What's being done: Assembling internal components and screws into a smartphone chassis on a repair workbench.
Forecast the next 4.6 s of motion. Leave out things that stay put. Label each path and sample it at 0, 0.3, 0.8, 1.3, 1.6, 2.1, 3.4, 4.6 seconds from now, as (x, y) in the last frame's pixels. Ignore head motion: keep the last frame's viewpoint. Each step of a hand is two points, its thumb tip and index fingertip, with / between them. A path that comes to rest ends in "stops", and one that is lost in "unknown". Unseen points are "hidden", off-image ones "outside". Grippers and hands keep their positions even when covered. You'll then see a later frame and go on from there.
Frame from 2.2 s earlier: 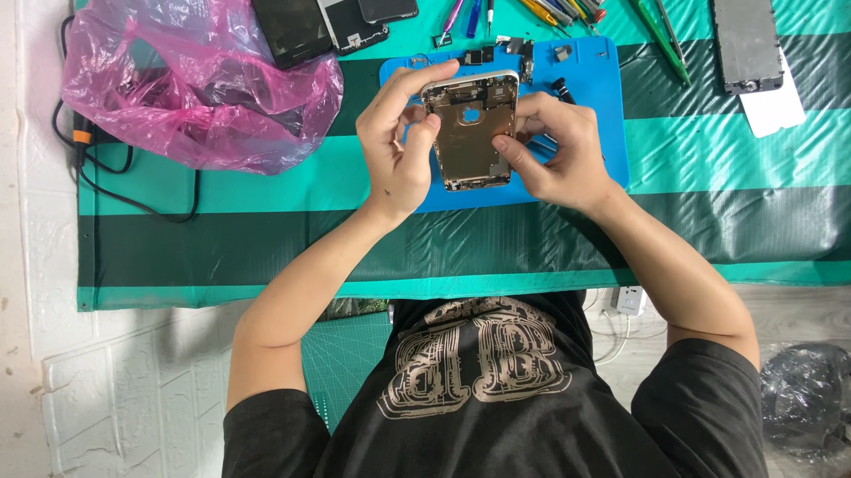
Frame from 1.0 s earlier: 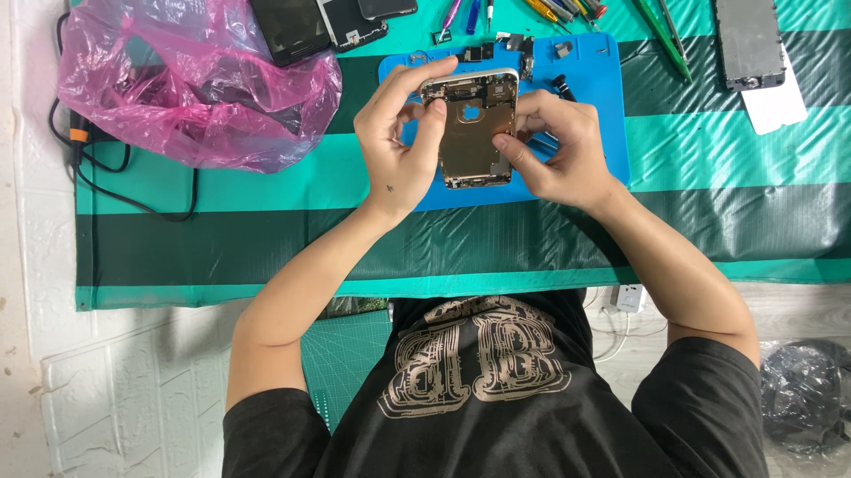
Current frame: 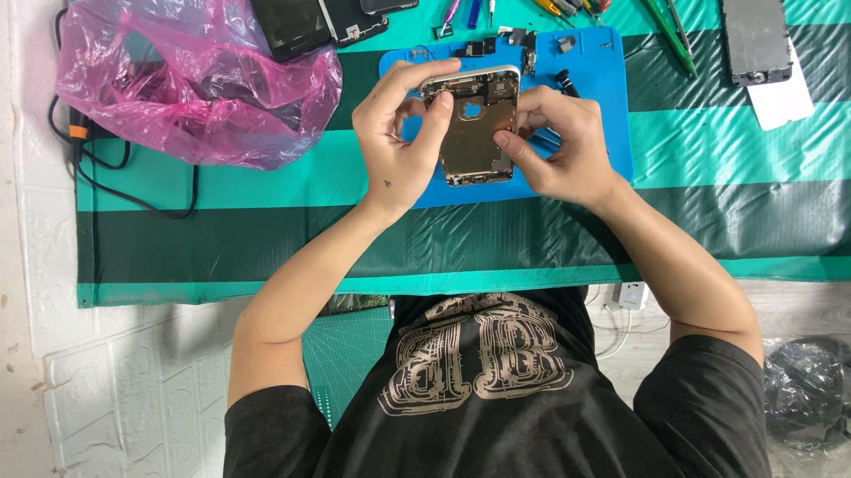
gold smartphone chassis: (475, 125) (474, 126) (476, 125) (475, 124) (475, 125) (477, 123) (462, 112) (472, 97)
silver metal tweezers: (545, 139) (545, 139) (545, 139) (545, 139) (545, 139) hidden (535, 132) (574, 72)
left hand: (447, 89)/(456, 68) (448, 91)/(456, 68) (450, 92)/(456, 61) (456, 92)/(457, 61) (455, 90)/(457, 56) (454, 72)/(450, 32) (459, 90)/(461, 82) (481, 102)/(471, 58)
right hand: (500, 130)/(505, 119) (500, 130)/(502, 120) (501, 131)/(505, 120) (500, 130)/(504, 119) (500, 129)/(502, 118) (543, 88)/(533, 86) (526, 136)/(522, 118) (568, 66)/(559, 45)

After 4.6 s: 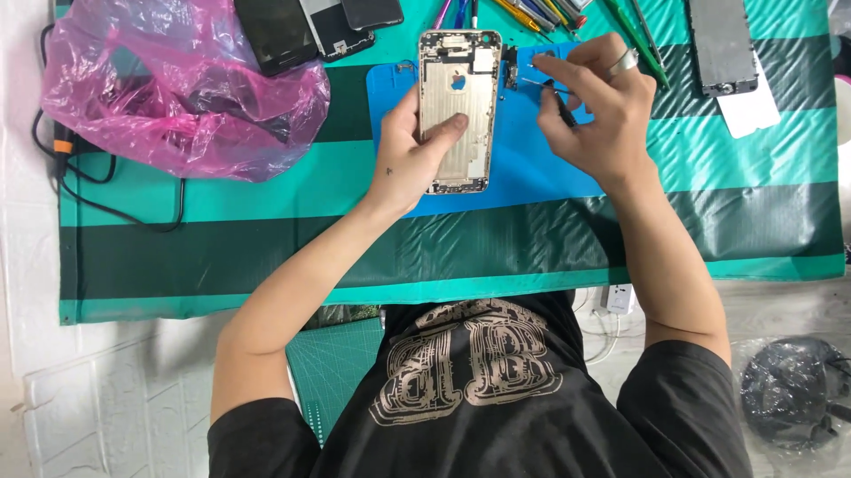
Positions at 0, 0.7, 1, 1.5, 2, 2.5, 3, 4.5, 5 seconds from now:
gold smartphone chassis: (457, 112) (475, 118) (481, 124) (483, 125) (483, 127) (481, 126) (476, 133) (454, 140) (455, 143)
silver metal tweezers: (553, 88) (537, 110) (538, 108) (536, 110) (537, 109) (536, 112) hidden (538, 104) (527, 130)
left hand: (466, 116)/(456, 74) (477, 129)/(479, 94) (482, 137)/(484, 99) (482, 137)/(488, 103) (484, 136)/(489, 104) (482, 135)/(488, 103) (478, 131)/(479, 121) (464, 114)/(462, 110) (465, 115)/(433, 148)
right hand: (547, 82)/(538, 62) (514, 107)/(520, 93) (521, 97)/(522, 91) (514, 103)/(516, 96) (517, 103)/(517, 96) (518, 104)/(515, 99) (511, 115)/(506, 108) (515, 97)/(526, 84) (507, 128)/(510, 108)

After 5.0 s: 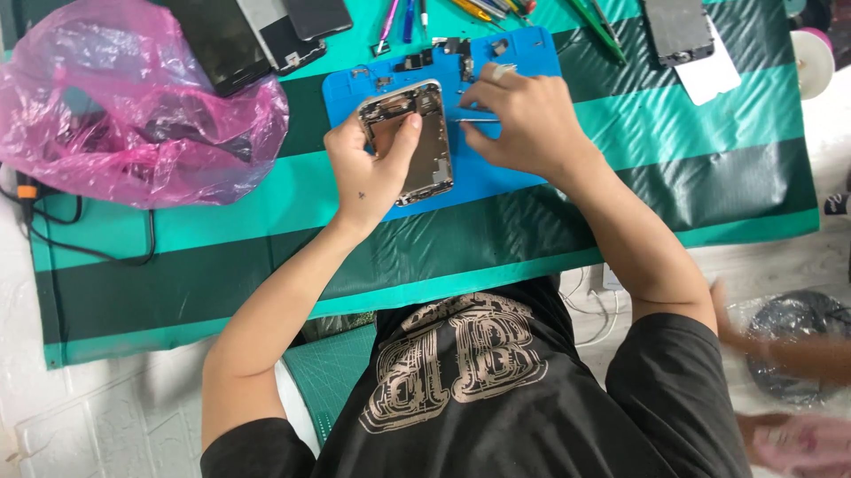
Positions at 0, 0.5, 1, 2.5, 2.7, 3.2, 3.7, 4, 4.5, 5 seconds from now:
gold smartphone chassis: (410, 143) (409, 142) (410, 147) (407, 151) (408, 151) (424, 139) (404, 115) (406, 115) stops
silver metal tweezers: (484, 121) (472, 133) (470, 132) (474, 131) (474, 130) (502, 132) stops
black precision screwdriver: hidden (519, 86) (519, 86) (519, 86) (519, 86) (519, 86) (518, 97) (551, 50) (564, 32) (560, 43)
left hand: (415, 115)/(389, 151) (412, 119)/(398, 137) (429, 123)/(415, 112) (424, 112)/(415, 124) (426, 112)/(415, 120) (440, 138)/(426, 100) (419, 115)/(389, 80) (420, 116)/(393, 82) (424, 118)/(397, 85) (426, 120)/(400, 88)
right hand: (465, 121)/(465, 102) (461, 138)/(463, 120) (457, 138)/(460, 114) (463, 139)/(465, 120) (463, 138)/(462, 115) (516, 68)/(515, 53) (519, 100)/(528, 89) (563, 65)/(562, 53) (570, 39)/(580, 22) (553, 22)/outside

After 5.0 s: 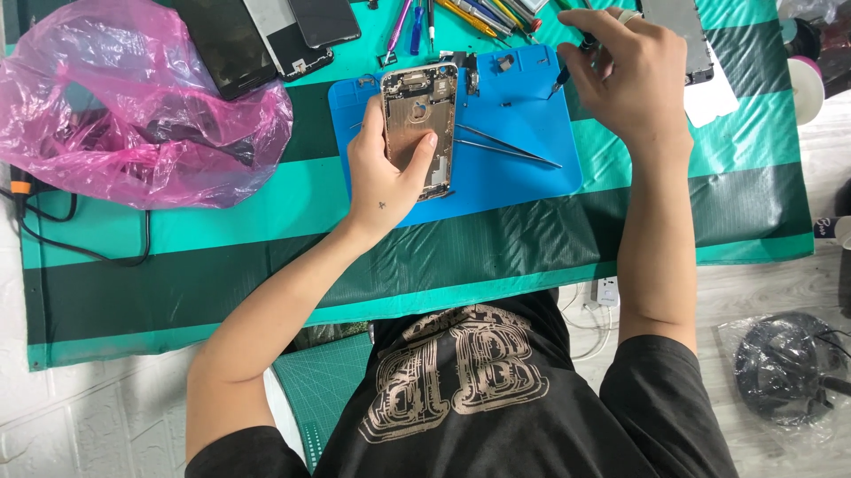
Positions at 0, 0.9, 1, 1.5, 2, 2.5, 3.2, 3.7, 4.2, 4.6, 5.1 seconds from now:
gold smartphone chassis: (419, 130) (419, 131) (418, 130) (417, 130) (403, 123) (393, 113) (367, 88) (370, 92) (409, 111) (411, 114) (373, 90)
black precision screwdriver: (572, 64) (570, 71) (571, 71) (574, 61) (567, 61) (568, 61) (573, 59) (575, 58) (617, 25) (604, 53) (580, 83)
left hand: (434, 133)/(410, 101) (437, 132)/(411, 103) (436, 131)/(408, 101) (435, 130)/(408, 98) (421, 120)/(394, 88) (410, 112)/(380, 79) (383, 82)/(348, 53) (390, 89)/(358, 65) (425, 108)/(398, 79) (415, 116)/(400, 81) (374, 96)/(362, 58)
right hand: (561, 43)/(564, 20) (571, 42)/(556, 19) (569, 47)/(556, 23) (552, 62)/(558, 23) (549, 66)/(554, 28) (552, 67)/(556, 29) (547, 70)/(555, 33) (556, 67)/(562, 24) (586, 42)/outside (593, 70)/(584, 17) (579, 102)/(559, 35)

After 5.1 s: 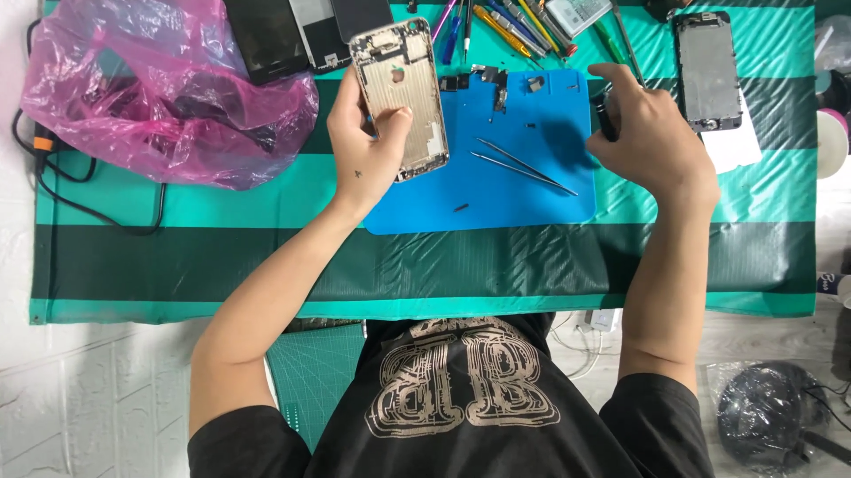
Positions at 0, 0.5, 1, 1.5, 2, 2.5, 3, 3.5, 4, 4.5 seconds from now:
gold smartphone chassis: (400, 100) (406, 108) (426, 117) (428, 121) (453, 151) (448, 143) (450, 146) stops
small metal phone component: (535, 84) (535, 84) (531, 86) (545, 81) (555, 94) (546, 96) (533, 107) (526, 119) (530, 118) (534, 113)
left hand: (400, 105)/(394, 67) (407, 116)/(401, 94) (424, 125)/(417, 105) (428, 130)/(418, 108) (453, 161)/(443, 135) (441, 155)/(439, 127) (445, 160)/(442, 137) (446, 160)/(441, 136) (449, 161)/(446, 137) (450, 161)/(446, 141)
right hand: (601, 136)/(591, 68) (591, 132)/(590, 95) (531, 94)/(528, 77) (543, 83)/(540, 78) (565, 91)/(548, 88) (553, 87)/(538, 87) (529, 120)/(522, 96) (515, 138)/(519, 106) (519, 134)/(525, 106) (529, 123)/(532, 95)

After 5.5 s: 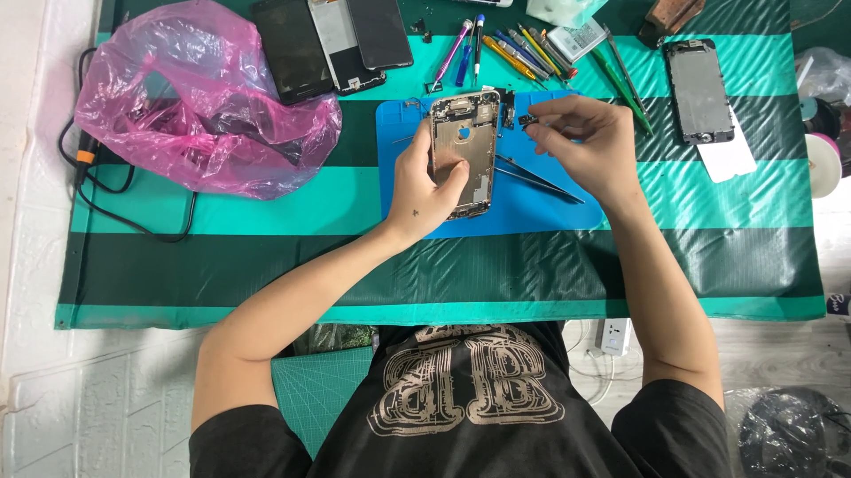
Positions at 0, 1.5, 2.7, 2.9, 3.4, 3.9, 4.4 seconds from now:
gold smartphone chassis: (464, 153) (473, 159) (475, 160) (474, 163) (467, 165) (476, 166) (481, 175)
small metal phone component: (528, 121) (520, 126) (543, 132) (557, 129) (541, 135) (530, 138) (511, 139)
left hand: (462, 166)/(457, 135) (476, 169)/(459, 135) (475, 168)/(467, 135) (474, 173)/(461, 133) (470, 172)/(462, 138) (473, 168)/(474, 148) (480, 173)/(478, 154)
right hand: (532, 130)/(529, 110) (531, 123)/(529, 131) (541, 130)/(553, 148) (554, 127)/(564, 145) (533, 134)/(540, 155) (523, 136)/(530, 150) (517, 131)/(531, 138)

